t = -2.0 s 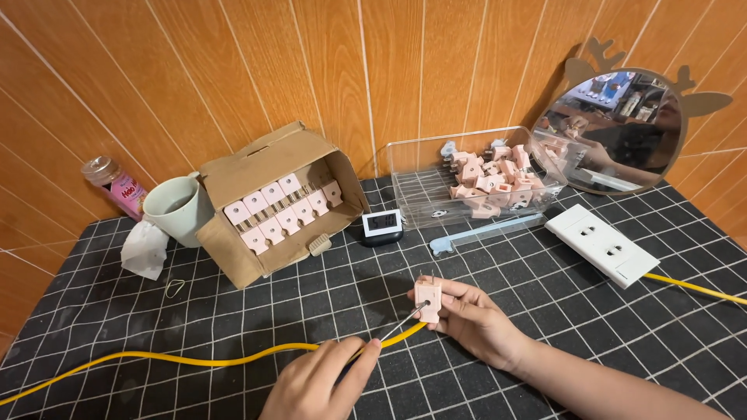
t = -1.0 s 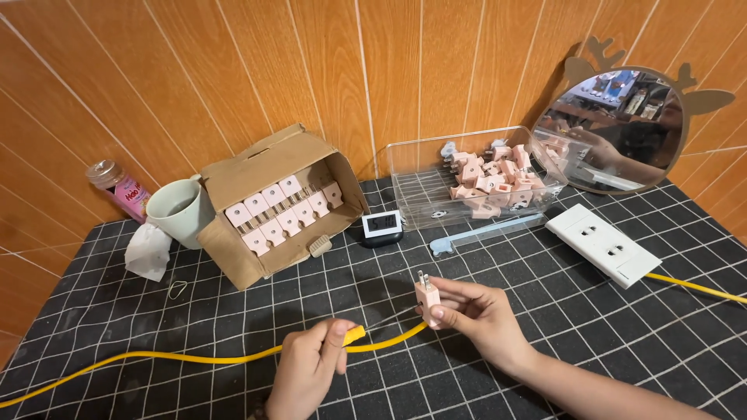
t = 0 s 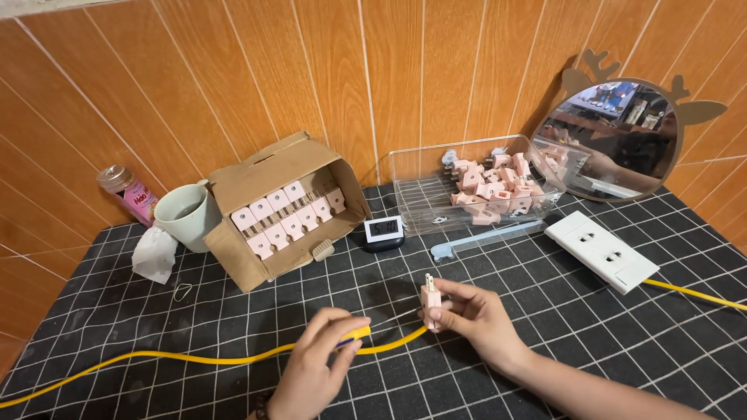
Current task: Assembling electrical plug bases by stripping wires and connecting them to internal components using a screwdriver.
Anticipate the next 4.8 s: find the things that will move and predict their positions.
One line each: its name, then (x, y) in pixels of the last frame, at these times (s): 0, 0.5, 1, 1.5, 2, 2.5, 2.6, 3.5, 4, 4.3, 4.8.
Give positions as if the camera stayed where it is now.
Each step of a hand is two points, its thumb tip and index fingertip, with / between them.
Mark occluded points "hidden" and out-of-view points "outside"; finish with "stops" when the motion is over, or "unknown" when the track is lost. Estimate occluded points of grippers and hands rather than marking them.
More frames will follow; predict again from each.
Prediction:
yellow and blue screwdriver: (361, 333) (355, 336) (356, 331) (359, 329) (357, 336) (358, 335) (359, 333) (355, 328) (377, 395) (372, 395) (379, 394)
pink plug shell half (base): (435, 308) (432, 314) (436, 314) (438, 313) (438, 314) (438, 313) (439, 312) (456, 312) (446, 325) (451, 316) (480, 277)
pink plug shell half (cover): (428, 309) (425, 315) (427, 315) (429, 314) (428, 315) (428, 314) (428, 312) (435, 320) (426, 323) (433, 312) (469, 286)
metal plug prong: (427, 281) (421, 288) (425, 286) (426, 285) (425, 289) (426, 287) (427, 286) hidden hidden (414, 305) (427, 306)
metal plug prong: (431, 283) (425, 290) (429, 288) (431, 287) (430, 290) (431, 288) (432, 287) hidden hidden (418, 311) (431, 313)
left hand: (358, 343)/(368, 319) (340, 329)/(352, 313) (362, 343)/(359, 309) (357, 340)/(359, 317) (343, 333)/(358, 333) (364, 345)/(365, 321) (361, 344)/(366, 323) (350, 336)/(358, 310) (392, 378)/(388, 372) stops
right hand: (434, 317)/(429, 283) (432, 325)/(423, 287) (431, 316)/(422, 287) (430, 317)/(421, 290) (429, 321)/(421, 294) (431, 318)/(423, 291) (431, 316)/(422, 290) (428, 318)/(428, 309) (426, 316)/(419, 320) (436, 301)/(423, 301) (459, 278)/(463, 285)

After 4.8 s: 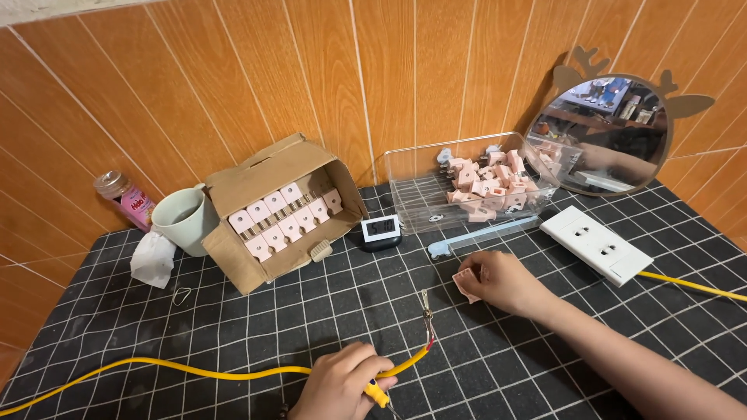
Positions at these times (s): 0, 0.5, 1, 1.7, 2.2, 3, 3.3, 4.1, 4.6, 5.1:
yellow and blue screwdriver: (378, 396) (378, 399) (379, 401) (365, 337) (368, 344) (362, 334) (362, 335) (359, 338) (360, 336) (377, 373)
pink plug shell half (base): (476, 275) (482, 271) (492, 266) stops
left hand: (395, 381)/(389, 371) (395, 381)/(390, 372) (395, 385)/(390, 374) (367, 345)/(369, 327) (372, 348)/(372, 332) (361, 340)/(362, 320) (361, 341)/(369, 329) (357, 341)/(358, 319) (362, 341)/(367, 326) (381, 362)/(382, 352)
right hand: (456, 278)/(460, 284) (464, 266)/(473, 250) (429, 311)/(428, 318) (435, 312)/(428, 300) (430, 336)/(422, 305) (439, 306)/(428, 299) (437, 312)/(428, 307) (433, 320)/(424, 311) (433, 315)/(425, 308) (438, 309)/(428, 300)

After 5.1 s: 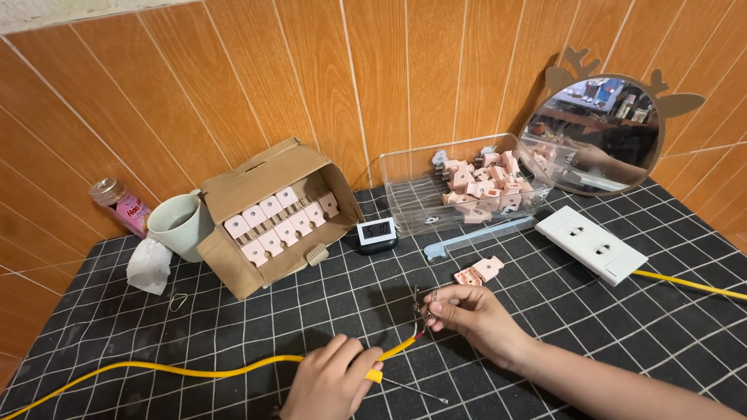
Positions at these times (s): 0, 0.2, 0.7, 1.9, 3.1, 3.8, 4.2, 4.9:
yellow and blue screwdriver: (373, 376) (374, 378) (374, 380) (368, 368) (368, 367) (384, 405) (373, 361) (360, 350)
yellow electrical cable: (226, 373) (225, 374) (228, 377) (224, 377) (227, 368) (240, 386) (240, 379) (243, 377)
metal plug prong: (417, 303) (417, 303) (414, 302) (404, 294) (405, 291) (409, 301) stops
metal plug prong: (425, 312) (425, 312) (423, 309) (411, 300) (411, 299) (435, 325) (438, 329) (437, 331)
left hand: (378, 364)/(378, 355) (377, 363)/(374, 361) (376, 368)/(376, 365) (369, 371)/(376, 357) (373, 359)/(373, 355) (397, 389)/(393, 383) (378, 369)/(378, 344) (366, 360)/(384, 332)
right hand: (434, 310)/(424, 302) (434, 307)/(430, 304) (437, 300)/(429, 291) (350, 319)/(346, 330) (433, 387)/outside (447, 321)/(430, 310) (445, 327)/(434, 316) (441, 326)/(435, 321)

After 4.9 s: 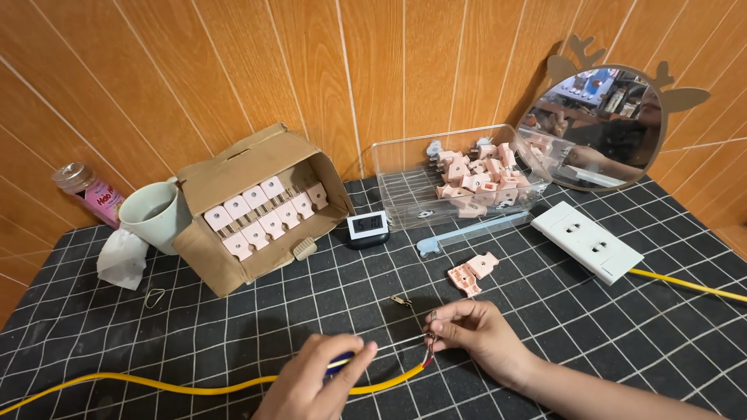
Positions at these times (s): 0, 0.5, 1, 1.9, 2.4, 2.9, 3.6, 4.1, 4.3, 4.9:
yellow and blue screwdriver: (350, 358) (361, 353) (356, 355) (354, 357) (388, 416) (384, 404) (372, 405) outside outside (393, 415)
yellow electrical cable: (222, 391) (223, 389) (222, 389) (208, 380) (185, 346) stops
pink plug shell half (base): (483, 264) (483, 264) (483, 264) (483, 264) (483, 264) (482, 270) (429, 359) (421, 402) (422, 399) (425, 398)
metal plug prong: (430, 333) (429, 334) (428, 333) (435, 318) (413, 382) (410, 395) (402, 387) (413, 398) stops
left hand: (356, 367)/(375, 339) (357, 362)/(366, 344) (352, 348)/(355, 339) (356, 365)/(360, 344) (402, 404)/(407, 381) (376, 402)/(396, 399) (392, 388)/(389, 383) (376, 391)/(401, 394) (389, 392)/(401, 393) outside/(403, 387)
right hand: (434, 327)/(428, 322) (432, 329)/(427, 325) (432, 328)/(426, 323) (444, 314)/(435, 308) (419, 388)/(411, 374) (501, 284)/(463, 258) (433, 353)/(415, 367) (410, 418)/outside (407, 413)/outside (405, 410)/(430, 417)

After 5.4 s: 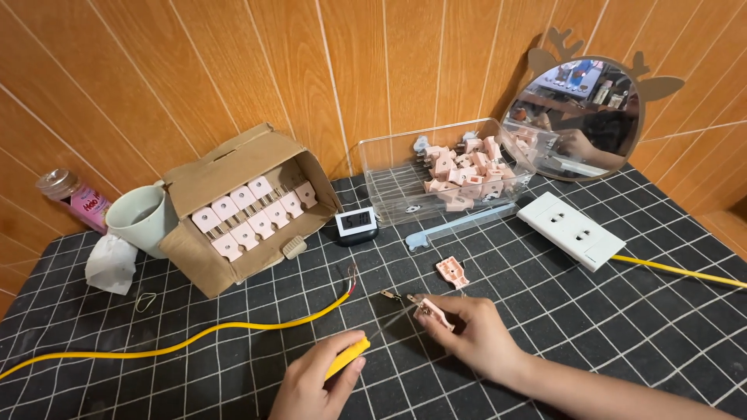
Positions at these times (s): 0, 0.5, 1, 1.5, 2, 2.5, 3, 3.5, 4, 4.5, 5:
yellow and blue screwdriver: (358, 348) (362, 356) (366, 358) (368, 359) (362, 359) (365, 358) (362, 360) (350, 340) (323, 348) (337, 371) (340, 384)
pink plug shell half (base): (433, 313) (435, 313) (431, 318) (428, 320) (429, 321) (429, 321) (430, 322) (429, 300) (423, 342) (419, 350) (410, 370)
metal plug prong: (392, 294) (392, 294) (392, 294) (392, 294) (392, 294) (392, 294) (392, 294) (394, 296) (370, 333) (380, 360) (391, 368)
metal plug prong: (418, 304) (418, 306) (415, 308) (412, 310) (414, 312) (413, 313) (413, 313) (412, 319) (411, 325) (410, 331) (399, 353)
left hand: (364, 362)/(363, 333) (362, 366)/(363, 341) (373, 371)/(372, 342) (371, 365)/(375, 374) (372, 372)/(361, 338) (372, 365)/(363, 343) (362, 359)/(373, 354) (357, 346)/(361, 332) (350, 334)/(358, 315) (364, 356)/(370, 354) (376, 370)/(383, 363)
right hand: (421, 322)/(414, 300) (421, 320)/(415, 301) (421, 326)/(416, 303) (418, 329)/(413, 309) (418, 327)/(420, 327) (417, 327)/(424, 334) (417, 325)/(427, 336) (427, 289)/(408, 295) (417, 341)/(394, 347) (411, 349)/(397, 359) (404, 363)/(400, 386)

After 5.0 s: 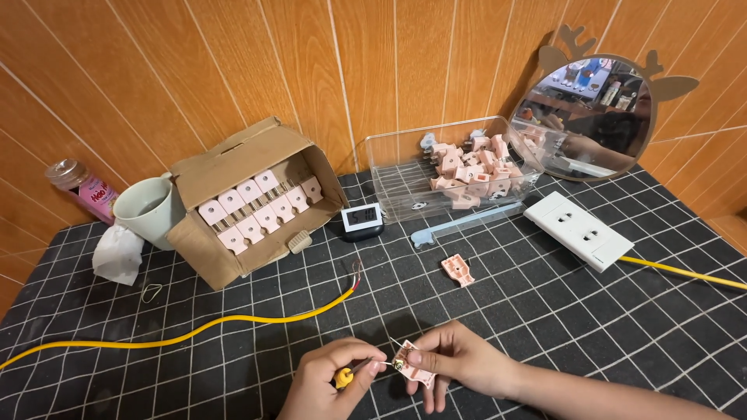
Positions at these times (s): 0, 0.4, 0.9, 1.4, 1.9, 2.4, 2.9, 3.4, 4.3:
yellow and blue screwdriver: (343, 377) (354, 380) (357, 378) (358, 333) (361, 347) (358, 348) (371, 356) (367, 355) (375, 354)
pink plug shell half (base): (413, 364) (412, 370) (411, 375) (430, 306) (429, 307) (429, 308) (427, 312) stops
metal plug prong: (393, 363) (398, 370) (399, 374) (420, 298) (417, 299) (415, 302) stops
metal plug prong: (402, 348) (402, 356) (402, 361) (429, 295) (426, 297) (423, 300) (413, 322) (403, 345) (403, 345)
left hand: (379, 364)/(386, 357) (383, 373)/(391, 365) (387, 372)/(392, 360) (357, 348)/(362, 328) (361, 357)/(357, 338) (359, 356)/(351, 340) (374, 362)/(383, 366) (376, 367)/(363, 344) (379, 362)/(378, 374)
right hand: (407, 357)/(403, 380) (404, 373)/(407, 393) (403, 386)/(407, 397) (423, 313)/(417, 320) (422, 315)/(418, 320) (421, 320)/(414, 310) (421, 323)/(414, 318) (421, 322)/(414, 322) (422, 322)/(418, 326)

